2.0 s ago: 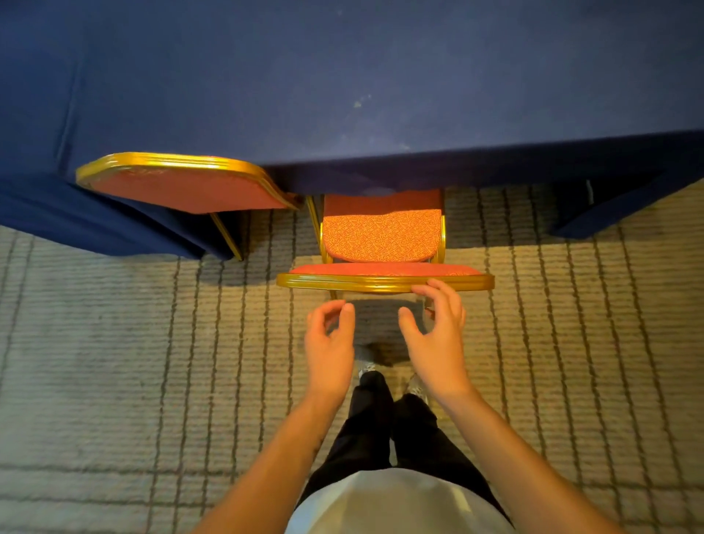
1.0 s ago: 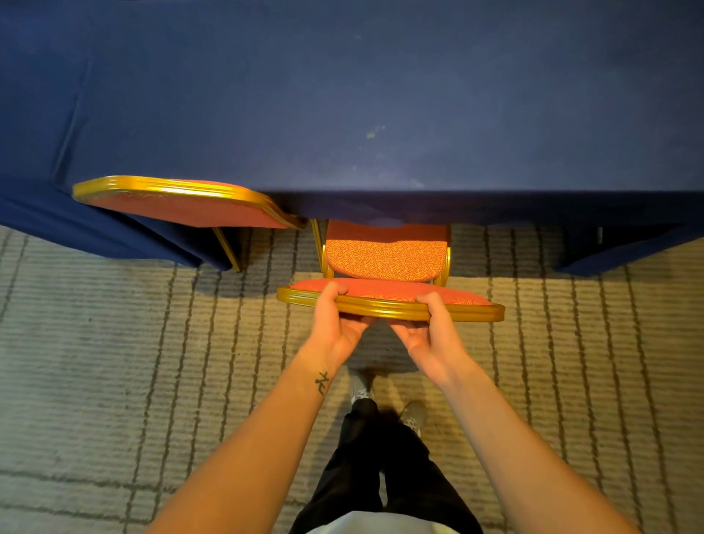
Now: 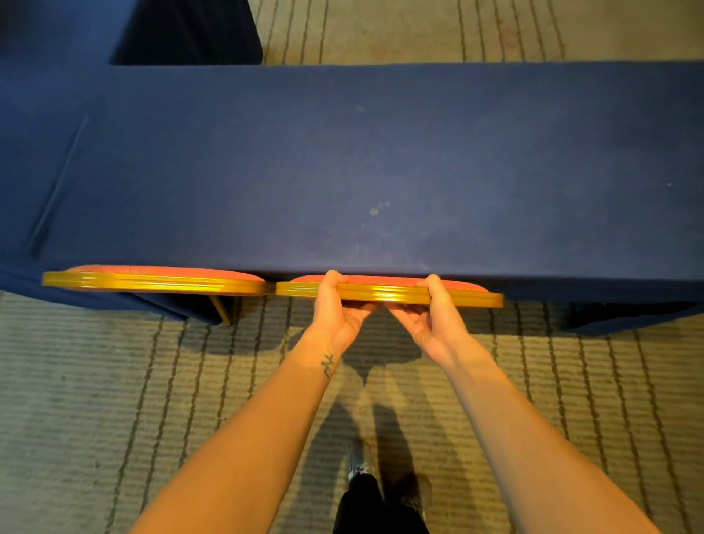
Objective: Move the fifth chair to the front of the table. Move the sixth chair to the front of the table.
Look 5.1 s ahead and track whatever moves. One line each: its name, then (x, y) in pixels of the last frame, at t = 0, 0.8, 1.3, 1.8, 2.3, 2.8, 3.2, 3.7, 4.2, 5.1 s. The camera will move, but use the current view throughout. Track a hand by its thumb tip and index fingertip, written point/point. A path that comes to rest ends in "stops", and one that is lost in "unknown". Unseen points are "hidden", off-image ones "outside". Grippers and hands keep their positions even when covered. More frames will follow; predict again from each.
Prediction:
orange banquet chair with gold frame: (388, 292) (388, 281) (407, 261) (407, 261) (407, 261) hidden hidden hidden hidden hidden
left hand: (352, 276)/(361, 268) (350, 272)/(368, 282) (252, 316)/(289, 306) outside outside outside outside outside outside outside
right hand: (413, 279)/(404, 276) (424, 274)/(413, 280) (352, 306)/(336, 306) (53, 423)/(60, 402) outside outside outside outside outside outside

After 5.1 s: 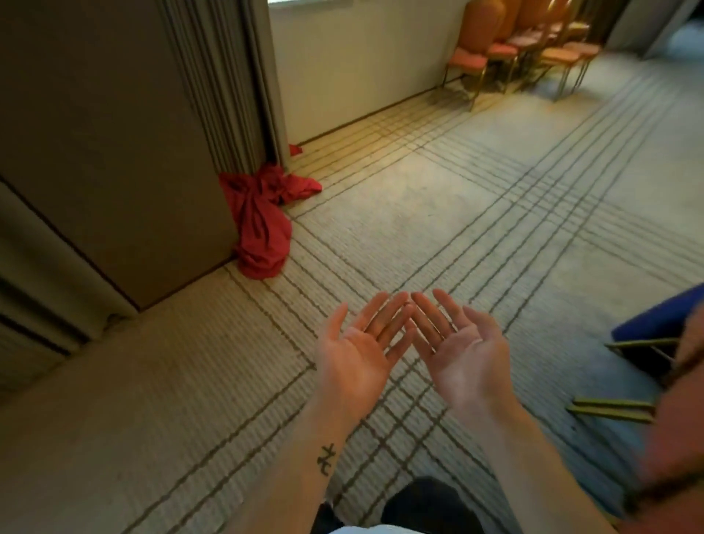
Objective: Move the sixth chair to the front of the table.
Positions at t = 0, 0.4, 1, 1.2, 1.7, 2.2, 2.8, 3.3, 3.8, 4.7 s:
left hand: (348, 305)/(384, 303) (410, 194)/(434, 205) (478, 113)/(491, 124) (484, 97)/(498, 108) (499, 57)/(510, 68) (521, 32)/(530, 43) (523, 25)/(530, 33) (540, 15)/(545, 24) (541, 6)/(545, 14) outside
right hand: (460, 306)/(433, 294) (500, 205)/(480, 201) (545, 127)/(528, 127) (540, 102)/(526, 104) (550, 64)/(539, 65) (563, 41)/(553, 44) (558, 25)/(550, 29) (567, 19)/(559, 21) (567, 9)/(559, 11) outside

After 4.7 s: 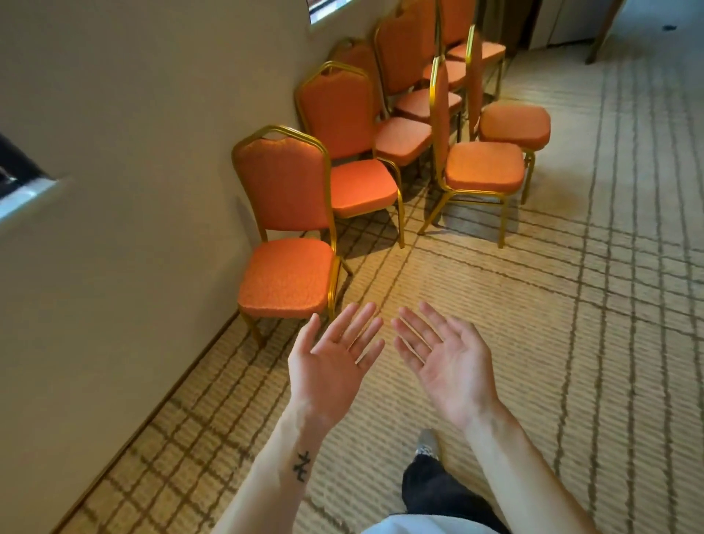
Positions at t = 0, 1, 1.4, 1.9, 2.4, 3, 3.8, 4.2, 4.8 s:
orange banquet chair with gold frame: (289, 242) (289, 242) (289, 242) (289, 242) (289, 242) (289, 242) (273, 258) (258, 265) (244, 275)
left hand: (322, 314)/(357, 309) (317, 119)/(338, 123) (314, 104)/(328, 111) (295, 98)/(308, 100) (271, 109)/(281, 110) (272, 131)/(275, 132) (248, 127)/(245, 128) (220, 135)/(218, 144) (182, 149)/(180, 158)
right hand: (445, 317)/(417, 307) (381, 100)/(369, 107) (368, 85)/(358, 93) (329, 69)/(320, 79) (289, 87)/(283, 97) (267, 110)/(265, 118) (236, 115)/(237, 130) (207, 125)/(202, 134) (178, 157)/(161, 162)

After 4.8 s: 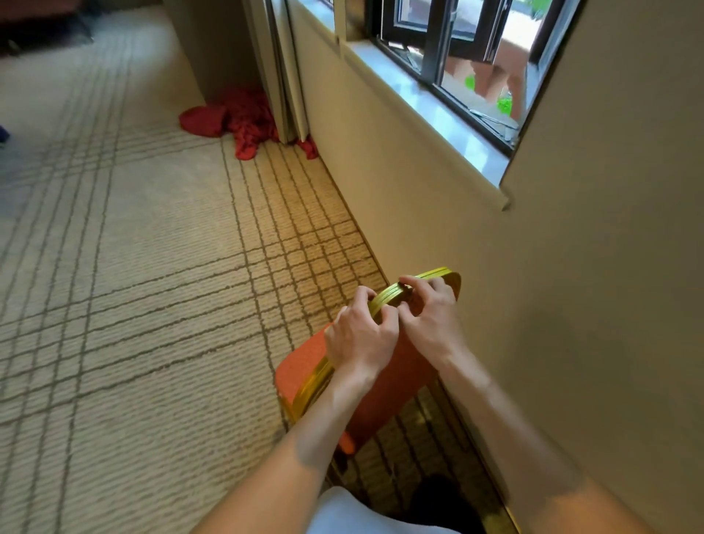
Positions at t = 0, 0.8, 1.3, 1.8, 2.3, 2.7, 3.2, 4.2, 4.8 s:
orange banquet chair with gold frame: (368, 369) (355, 343) (317, 360) (312, 333) (311, 324) (306, 318) (306, 297) (243, 217) (209, 199)
left hand: (386, 303)/(376, 297) (354, 257)/(346, 245) (287, 282)/(284, 268) (258, 240)/(258, 233) (250, 225)/(242, 229) (246, 215)/(237, 222) (245, 193)/(235, 197) (160, 120)/(150, 125) (133, 96)/(119, 93)
right hand: (400, 302)/(400, 279) (369, 250)/(378, 246) (310, 269)/(329, 260) (281, 222)/(300, 222) (272, 209)/(295, 212) (266, 198)/(286, 200) (266, 176)/(287, 176) (180, 104)/(196, 100) (158, 93)/(168, 84)

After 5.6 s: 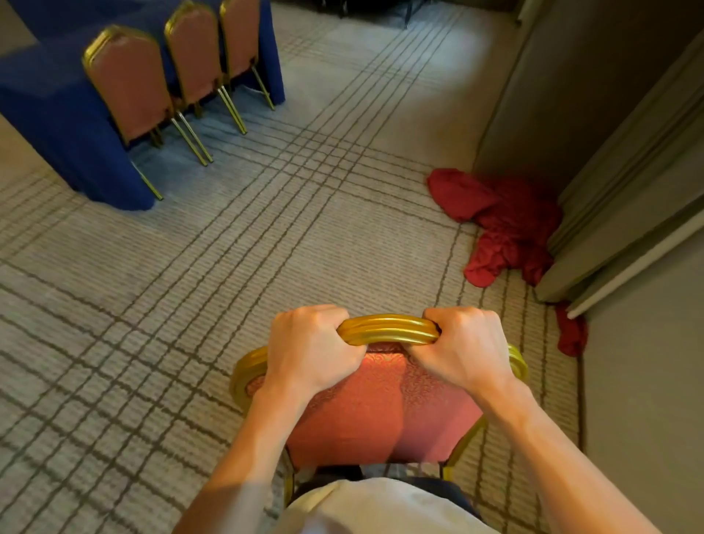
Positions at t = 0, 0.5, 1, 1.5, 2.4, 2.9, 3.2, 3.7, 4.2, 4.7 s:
orange banquet chair with gold frame: (376, 407) (352, 292) (358, 190) (348, 128) (351, 55) (351, 21) (337, 13) outside outside outside
left hand: (358, 335)/(334, 341) (336, 237)/(314, 235) (339, 158)/(327, 157) (331, 118)/(322, 106) (341, 42)/(332, 36) (341, 9)/(333, 7) (328, 2)/outside outside outside outside
right hand: (409, 335)/(446, 342) (376, 240)/(407, 242) (365, 159)/(387, 159) (356, 109)/(373, 108) (358, 43)/(369, 42) (357, 11)/(367, 9) (341, 4)/(351, 2) outside outside outside

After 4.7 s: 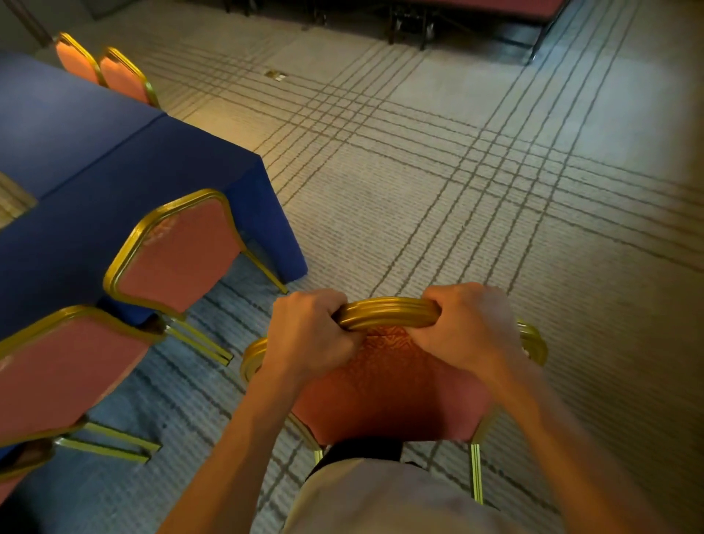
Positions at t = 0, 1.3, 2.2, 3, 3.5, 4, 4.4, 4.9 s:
orange banquet chair with gold frame: (391, 388) (400, 76) (338, 8) outside outside outside outside outside
left hand: (357, 319)/(334, 329) (379, 60)/(370, 58) (324, 0)/outside outside outside outside outside outside
right hand: (403, 318)/(431, 316) (404, 58)/(419, 50) outside outside outside outside outside outside

